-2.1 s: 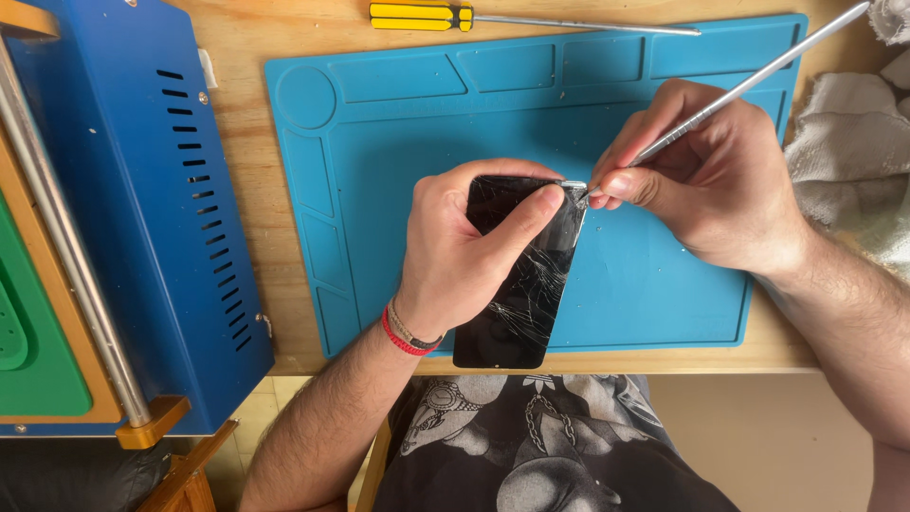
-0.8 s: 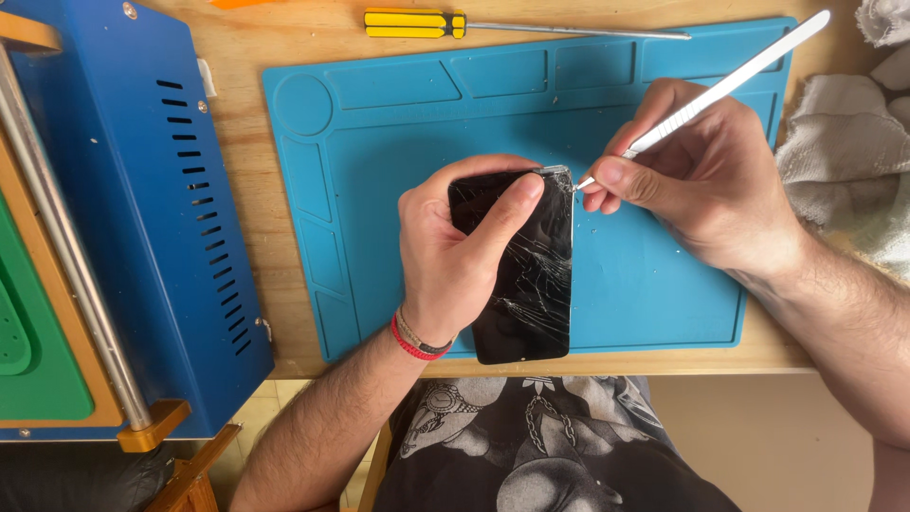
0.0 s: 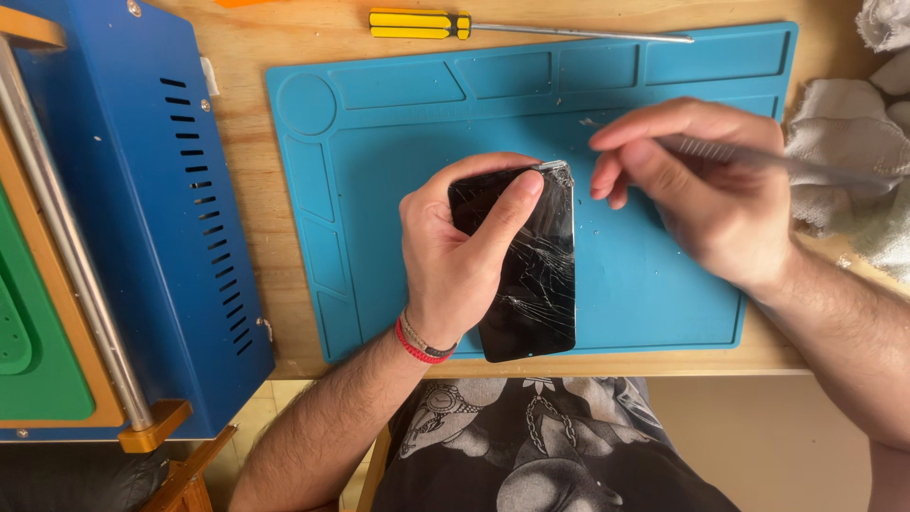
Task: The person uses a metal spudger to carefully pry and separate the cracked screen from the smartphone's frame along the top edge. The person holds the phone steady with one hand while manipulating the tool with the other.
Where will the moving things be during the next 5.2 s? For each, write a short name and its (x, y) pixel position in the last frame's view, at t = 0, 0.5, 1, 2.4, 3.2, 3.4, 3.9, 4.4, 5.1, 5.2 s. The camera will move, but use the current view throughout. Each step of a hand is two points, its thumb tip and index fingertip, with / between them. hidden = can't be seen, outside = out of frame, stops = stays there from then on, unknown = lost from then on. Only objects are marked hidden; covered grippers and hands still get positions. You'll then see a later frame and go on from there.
black smartphone with cracked screen: (520, 263) (519, 265) (518, 269) (508, 280) (515, 274) (516, 273) (516, 273) (520, 271) stops
slim silver metal spudger: (745, 156) (699, 206) (686, 204) (693, 108) (647, 138) (622, 159) (680, 163) (759, 134) (735, 107) (736, 108)
left hand: (533, 177)/(535, 171) (537, 184)/(541, 176) (531, 184)/(536, 177) (527, 195)/(540, 189) (534, 190)/(544, 185) (534, 190)/(545, 185) (533, 190)/(544, 185) (548, 194)/(552, 187) (556, 196)/(559, 192) (557, 195)/(559, 193)
right hand: (623, 148)/(598, 146) (578, 175)/(587, 184) (581, 184)/(588, 163) (625, 86)/(570, 70) (592, 128)/(594, 105) (586, 134)/(575, 126) (613, 153)/(611, 139) (661, 180)/(631, 168) (629, 168)/(661, 143) (630, 168)/(662, 147)

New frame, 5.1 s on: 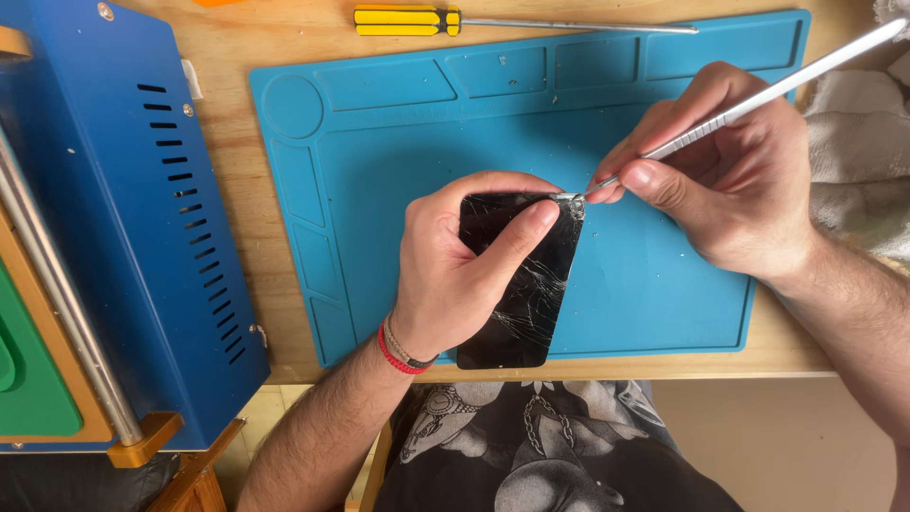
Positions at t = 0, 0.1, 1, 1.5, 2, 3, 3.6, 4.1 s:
slim silver metal spudger: (742, 108) (743, 109) (728, 105) (722, 101) (719, 117) (721, 104) (710, 108) (711, 111)
left hand: (551, 205)/(555, 198) (551, 204)/(555, 200) (548, 206)/(549, 199) (535, 200)/(539, 197) (549, 203)/(543, 212) (546, 204)/(535, 229) (548, 207)/(542, 221) (548, 209)/(542, 226)
right hand: (629, 173)/(663, 147) (630, 173)/(663, 150) (624, 180)/(653, 157) (632, 186)/(646, 166) (606, 197)/(609, 183) (620, 186)/(625, 176) (618, 190)/(621, 181) (615, 196)/(619, 184)

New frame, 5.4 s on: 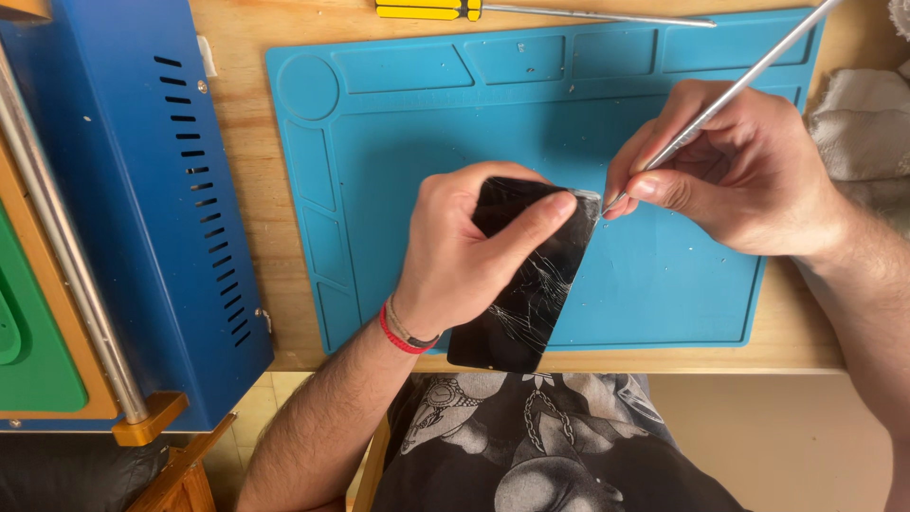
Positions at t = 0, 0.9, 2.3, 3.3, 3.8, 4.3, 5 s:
slim silver metal spudger: (721, 102) (743, 98) (735, 97) (743, 106) (732, 101) (770, 84) (716, 96)
left hand: (569, 200)/(558, 211) (546, 177)/(539, 185) (546, 179)/(540, 187) (541, 176)/(538, 175) (543, 175)/(537, 175) (546, 178)/(539, 183) (566, 188)/(556, 207)
right hand: (638, 190)/(645, 174) (628, 162)/(636, 158) (629, 163)/(647, 149) (635, 164)/(650, 149) (631, 159)/(627, 161) (665, 138)/(670, 130) (636, 185)/(642, 174)

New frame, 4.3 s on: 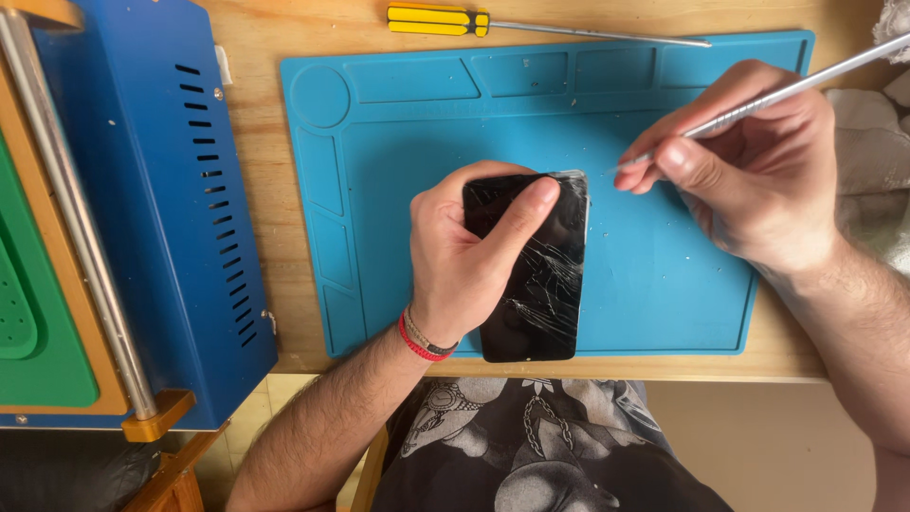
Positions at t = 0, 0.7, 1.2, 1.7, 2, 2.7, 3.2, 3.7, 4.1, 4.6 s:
black smartphone with cracked screen: (528, 267) (526, 279) (528, 282) (526, 280) (525, 280) (531, 276) (525, 278) (523, 286) (520, 286) (538, 277)
slim silver metal spudger: (761, 102) (711, 113) (721, 108) (735, 106) (726, 106) (691, 222) (724, 170) (613, 82) (662, 93) (823, 105)
left hand: (549, 187)/(541, 192) (568, 197)/(558, 216) (571, 202)/(558, 223) (569, 201)/(558, 222) (567, 199)/(558, 217) (562, 195)/(556, 205) (559, 195)/(550, 208) (564, 210)/(560, 217) (560, 207)/(556, 218) (581, 206)/(574, 218)
right hand: (662, 151)/(666, 144) (634, 195)/(640, 185) (638, 190)/(646, 179) (644, 188)/(655, 177) (642, 192)/(652, 181) (588, 215)/(603, 212) (628, 154)/(636, 159) (537, 62)/(559, 75) (597, 85)/(583, 49) (763, 134)/(730, 128)

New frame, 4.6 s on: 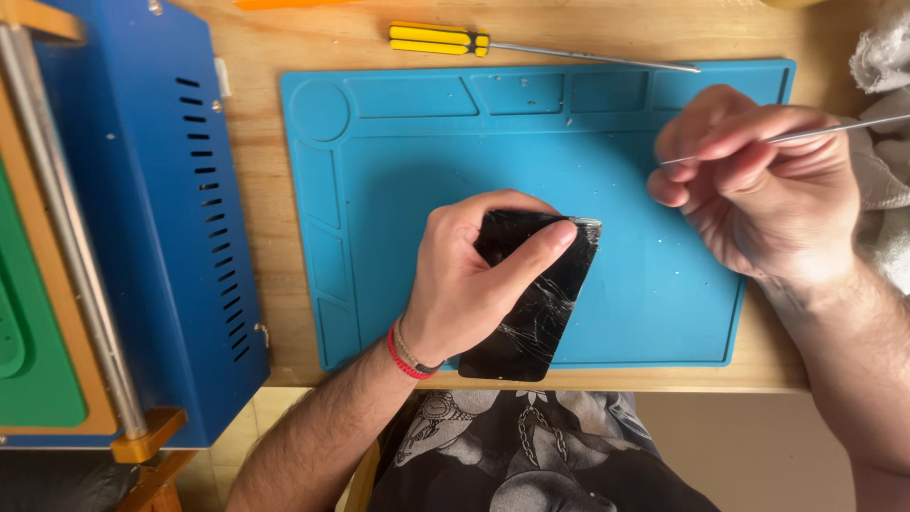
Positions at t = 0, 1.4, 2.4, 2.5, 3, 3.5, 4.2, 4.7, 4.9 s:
slim silver metal spudger: (793, 137) (719, 134) (704, 146) (700, 146) (704, 147) (701, 147) (705, 142) stops
left hand: (572, 227)/(564, 238) (563, 222)/(570, 217) (571, 235)/(575, 229) stops
right hand: (739, 162)/(709, 155) (624, 201)/(622, 198) (624, 215)/(638, 202) stops

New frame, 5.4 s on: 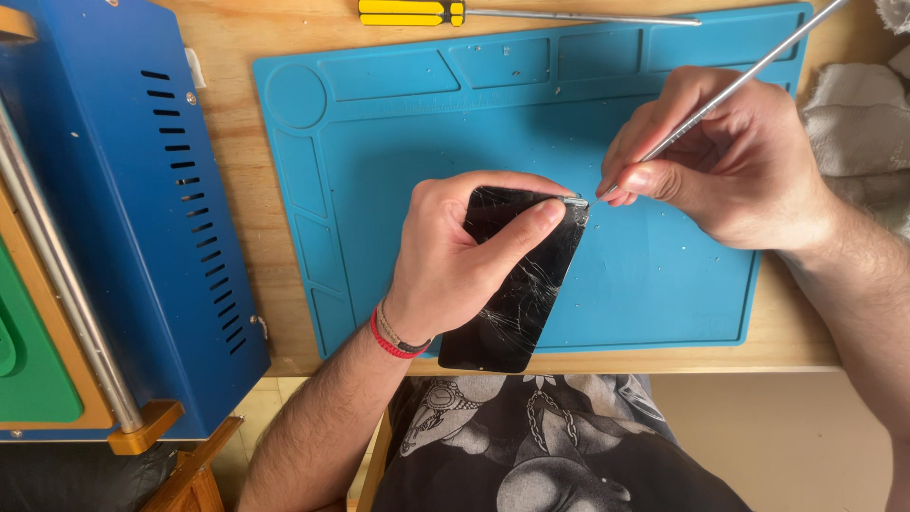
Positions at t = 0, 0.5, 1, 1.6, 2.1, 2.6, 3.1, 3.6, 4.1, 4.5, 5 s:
black smartphone with cracked screen: (515, 279) (514, 279) (512, 280) (518, 258) (508, 230) (504, 244) stops
slim silver metal spudger: (721, 97) (716, 97) (722, 101) (731, 102) (685, 134) (663, 126) stops
left hand: (562, 204)/(572, 201) (562, 206)/(572, 202) (559, 204)/(567, 200) (547, 189)/(558, 180) (544, 169)/(553, 159) (549, 188)/(566, 185) (549, 187)/(562, 177) stops
right hand: (625, 183)/(641, 165) (630, 187)/(640, 169) (629, 192)/(640, 175) (647, 167)/(627, 157) (617, 175)/(623, 161) (620, 171)/(636, 145) (615, 168)/(629, 150) (630, 164)/(643, 139) (617, 169)/(637, 141) stops

